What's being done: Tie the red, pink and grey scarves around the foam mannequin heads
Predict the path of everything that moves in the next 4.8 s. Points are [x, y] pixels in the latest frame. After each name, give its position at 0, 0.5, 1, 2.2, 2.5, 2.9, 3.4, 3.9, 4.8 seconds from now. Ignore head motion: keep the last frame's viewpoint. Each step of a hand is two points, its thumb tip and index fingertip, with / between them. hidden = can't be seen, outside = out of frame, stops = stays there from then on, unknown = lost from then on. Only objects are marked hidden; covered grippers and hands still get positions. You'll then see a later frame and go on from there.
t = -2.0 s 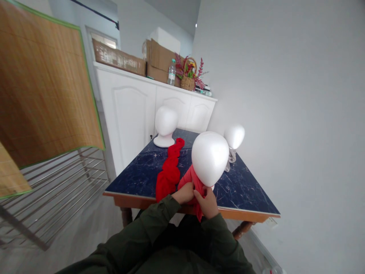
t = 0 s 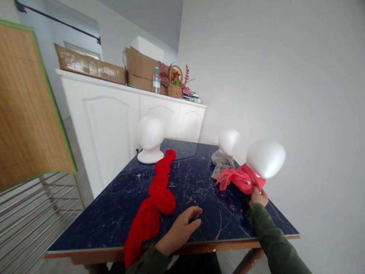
white foam mannequin head: [264, 163] [255, 163] stops
white foam mannequin head: [151, 138] [151, 138] [151, 138] [153, 138] [153, 135] [153, 135] [156, 137] [172, 164] [174, 176]
red scarf: [159, 197] [159, 197] [161, 193] [205, 192] [207, 181] [204, 176] [206, 189] [206, 200] [206, 211]
left hand: [199, 222]/[202, 212] [199, 226]/[202, 215] [160, 210]/[165, 201] [152, 159]/[139, 154] [156, 154]/[143, 150] [157, 153]/[144, 149] [162, 159]/[154, 158] [170, 192]/[165, 183] unknown
right hand: [254, 186]/[258, 189] [246, 186]/[253, 187] [236, 200]/[252, 198] [205, 175]/[203, 180] [196, 180]/[195, 178] [195, 181]/[195, 177] [197, 179]/[201, 188] [197, 180]/[202, 189] [201, 181]/[205, 192]

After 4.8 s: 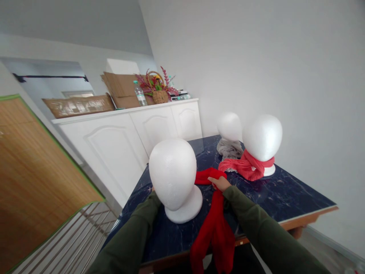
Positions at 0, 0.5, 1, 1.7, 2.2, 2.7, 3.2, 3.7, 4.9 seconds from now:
red scarf: [217, 207] [219, 204] [219, 210] [220, 214] [193, 237] [192, 228] [192, 229] [192, 226] [178, 222]
right hand: [207, 177]/[214, 186] [206, 177]/[213, 186] [210, 175]/[215, 181] [217, 203]/[211, 201] [190, 228]/[189, 228] [188, 234]/[185, 239] [187, 239]/[181, 236] [187, 242]/[184, 230] [210, 198]/[205, 193]

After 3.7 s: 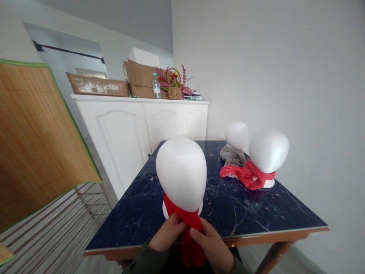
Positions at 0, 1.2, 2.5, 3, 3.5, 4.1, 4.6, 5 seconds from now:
white foam mannequin head: [181, 177] [181, 177] [272, 181] [278, 182] stops
red scarf: [190, 221] [175, 215] [262, 225] [262, 225] [267, 219] stops
left hand: [193, 223]/[195, 216] [153, 204]/[150, 210] [252, 209]/[253, 200] [237, 224]/[232, 200] [206, 205]/[208, 201] [193, 187]/[196, 185] stops
right hand: [192, 230]/[188, 220] [211, 198]/[207, 192] [285, 214]/[276, 211] [290, 224]/[293, 216] [226, 216]/[227, 224] [189, 183]/[189, 186] [189, 184]/[187, 188] [189, 184]/[187, 188]

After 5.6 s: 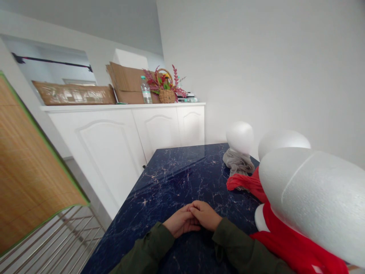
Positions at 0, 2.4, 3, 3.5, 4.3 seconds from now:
white foam mannequin head: [315, 205] [315, 208] [284, 193] [198, 165] [200, 167]
red scarf: [293, 244] [288, 251] [259, 237] [200, 210] [200, 214]
left hand: [198, 216]/[200, 209] [284, 261]/[262, 221] [253, 235]/[235, 202] [189, 192]/[186, 182] [195, 202]/[190, 189]

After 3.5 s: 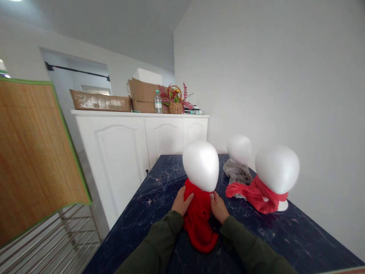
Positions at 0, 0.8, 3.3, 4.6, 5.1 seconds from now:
red scarf: [199, 215] [200, 217] [217, 215] [206, 267] [164, 269]
left hand: [192, 193]/[189, 185] [197, 204]/[192, 192] [173, 190]/[171, 189] [211, 239]/[217, 241] [155, 182]/[157, 180]
right hand: [211, 193]/[209, 190] [210, 200]/[211, 198] [246, 193]/[246, 192] unknown

